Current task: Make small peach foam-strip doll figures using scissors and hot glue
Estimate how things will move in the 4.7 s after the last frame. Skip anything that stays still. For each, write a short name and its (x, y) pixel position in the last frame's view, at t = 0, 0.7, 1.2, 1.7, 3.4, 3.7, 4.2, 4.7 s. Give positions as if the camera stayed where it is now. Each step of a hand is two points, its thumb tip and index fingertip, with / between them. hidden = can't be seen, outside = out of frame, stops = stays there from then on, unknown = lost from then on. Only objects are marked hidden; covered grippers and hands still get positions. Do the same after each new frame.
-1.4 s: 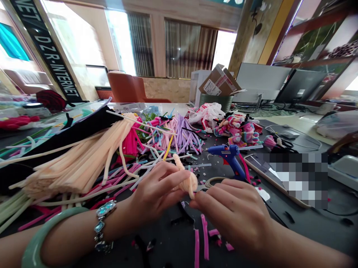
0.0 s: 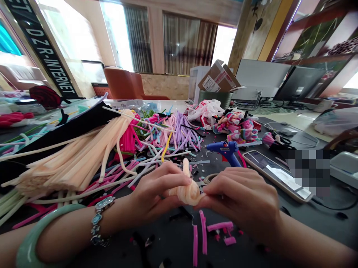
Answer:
peach doll figure: (187, 191) (188, 197) (187, 194) (183, 192) (180, 193) (179, 186) (177, 182) (174, 179)
long peach strip: (201, 196) (202, 200) (208, 197) (248, 200) hidden hidden hidden hidden
left hand: (181, 198)/(194, 184) (190, 228)/(196, 192) (187, 213)/(194, 189) (185, 211)/(189, 188) (182, 205)/(186, 188) (182, 197)/(183, 180) (181, 190)/(178, 177) (180, 187)/(176, 173)
right hand: (195, 199)/(209, 199) (194, 207)/(213, 204) (191, 214)/(210, 197) (205, 207)/(217, 205) (192, 181)/(197, 186) (183, 176)/(196, 181) (185, 177)/(185, 184) (173, 175)/(190, 192)

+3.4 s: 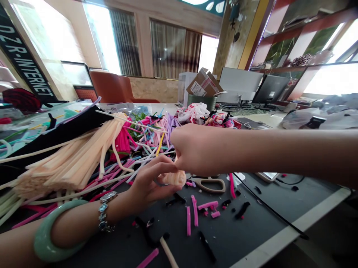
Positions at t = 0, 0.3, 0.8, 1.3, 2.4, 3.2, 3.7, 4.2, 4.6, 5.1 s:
peach doll figure: (175, 177) (173, 172) (171, 169) (169, 167) (168, 162) (167, 161) (167, 164) (167, 167) (170, 170) (170, 171)
long peach strip: hidden hidden hidden hidden (243, 145) (243, 130) (250, 130) (182, 171) (183, 169) hidden
left hand: (176, 187)/(179, 172) (176, 180)/(176, 167) (175, 175)/(172, 165) (174, 173)/(171, 162) (172, 169)/(169, 158) (171, 169)/(167, 160) (172, 172)/(169, 162) (172, 175)/(171, 165) (173, 178)/(173, 168) (174, 179)/(176, 169)
right hand: (182, 164)/(186, 163) (176, 162)/(186, 163) (177, 162)/(177, 166) (169, 158)/(181, 170) (188, 162)/(180, 171) (188, 158)/(185, 167) (185, 165)/(182, 167) (188, 171)/(195, 178) (192, 164)/(198, 171) (190, 168)/(196, 176)

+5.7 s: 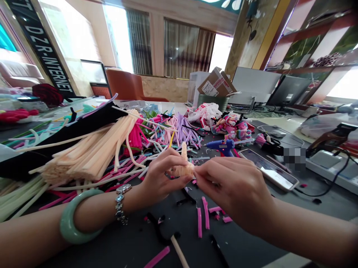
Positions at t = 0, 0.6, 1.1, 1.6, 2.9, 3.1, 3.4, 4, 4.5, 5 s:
peach doll figure: (183, 167) (184, 166) (186, 169) (187, 170) (195, 188) (196, 188) (195, 187) (198, 188) (184, 156) (175, 151)
long peach strip: hidden hidden hidden hidden (256, 173) (257, 171) (257, 169) (276, 195) (237, 116) (217, 87)
left hand: (188, 178)/(189, 167) (187, 176)/(187, 164) (188, 180)/(187, 165) (191, 182)/(195, 165) (193, 202)/(202, 181) (193, 203)/(204, 180) (194, 204)/(206, 180) (192, 202)/(203, 200) (181, 160)/(183, 153) (173, 138)/(172, 132)
right hand: (198, 173)/(204, 183) (200, 180)/(194, 179) (202, 182)/(196, 180) (201, 183)/(196, 179) (206, 206)/(202, 205) (205, 208)/(202, 202) (206, 209)/(200, 201) (207, 220)/(204, 210) (229, 238)/(217, 220) (222, 186)/(223, 179)

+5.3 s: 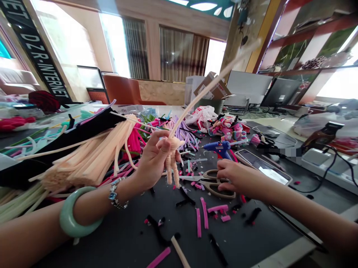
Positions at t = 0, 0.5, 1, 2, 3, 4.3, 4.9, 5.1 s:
peach doll figure: (172, 155) (170, 149) (170, 151) (172, 157) (170, 157) (162, 137) (151, 111) (165, 128)
long peach strip: (209, 89) (236, 110) (223, 105) (241, 123) (205, 129) (189, 147) (178, 163) (178, 163)
scissors with gray-brown handles: (206, 179) (215, 192) (228, 177) (215, 158) (211, 157) (221, 200) (217, 173) (211, 168)
left hand: (169, 141)/(170, 137) (172, 143)/(170, 138) (173, 146)/(172, 140) (180, 154)/(179, 148) (181, 152)/(179, 146) (167, 129)/(165, 126) (153, 111)/(154, 106) (167, 130)/(168, 123)
right hand: (219, 186)/(223, 185) (236, 198)/(239, 198) (233, 183)/(237, 178) (217, 166)/(226, 157) (214, 163)/(227, 159) (225, 232)/(236, 212) (205, 178)/(213, 176) (199, 173)/(210, 172)

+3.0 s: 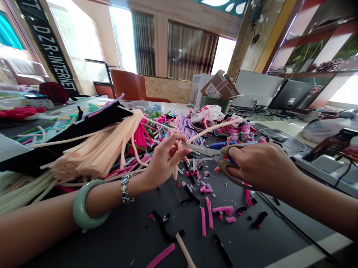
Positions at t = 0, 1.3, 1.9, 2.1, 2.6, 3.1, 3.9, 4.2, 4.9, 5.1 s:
peach doll figure: (178, 153) (171, 133) (163, 106) (177, 124) (184, 150) (190, 158) (194, 162) (195, 163) stops
long peach strip: (215, 127) (198, 145) (186, 160) (186, 160) (186, 160) (186, 160) hidden hidden hidden hidden
scissors with gray-brown handles: (220, 157) (228, 201) (225, 173) (219, 167) (218, 177) (215, 180) stops
left hand: (190, 149)/(188, 144) (176, 126)/(174, 122) (165, 106)/(166, 101) (178, 125)/(180, 119) (184, 131)/(195, 144) (194, 152)/(201, 155) (196, 171)/(201, 156) (198, 173)/(201, 158) (198, 171)/(200, 162) (199, 175)/(200, 162)
right hand: (222, 163)/(235, 160) (232, 234)/(243, 214) (212, 177)/(220, 176) (206, 172)/(217, 172) (219, 180)/(225, 178) (217, 172)/(221, 169) (205, 172)/(206, 169) stops

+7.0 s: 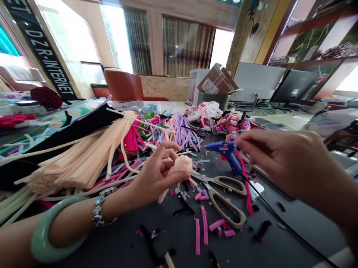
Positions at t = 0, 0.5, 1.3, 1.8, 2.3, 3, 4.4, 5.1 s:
blue hot glue gun: (226, 151) (226, 151) (240, 160) (235, 167) (235, 167) (235, 168) hidden (228, 150)
left hand: (188, 175)/(180, 152) (187, 173)/(181, 164) (187, 171)/(183, 165) (188, 173)/(184, 166) (187, 173)/(183, 166) (188, 173)/(183, 167) (187, 172)/(184, 167) (186, 177)/(188, 175)
right hand: (241, 150)/(241, 155) (225, 160)/(232, 157) (227, 171)/(223, 167) (220, 176)/(219, 176) (221, 176)/(218, 176) (221, 178)/(221, 178) unknown

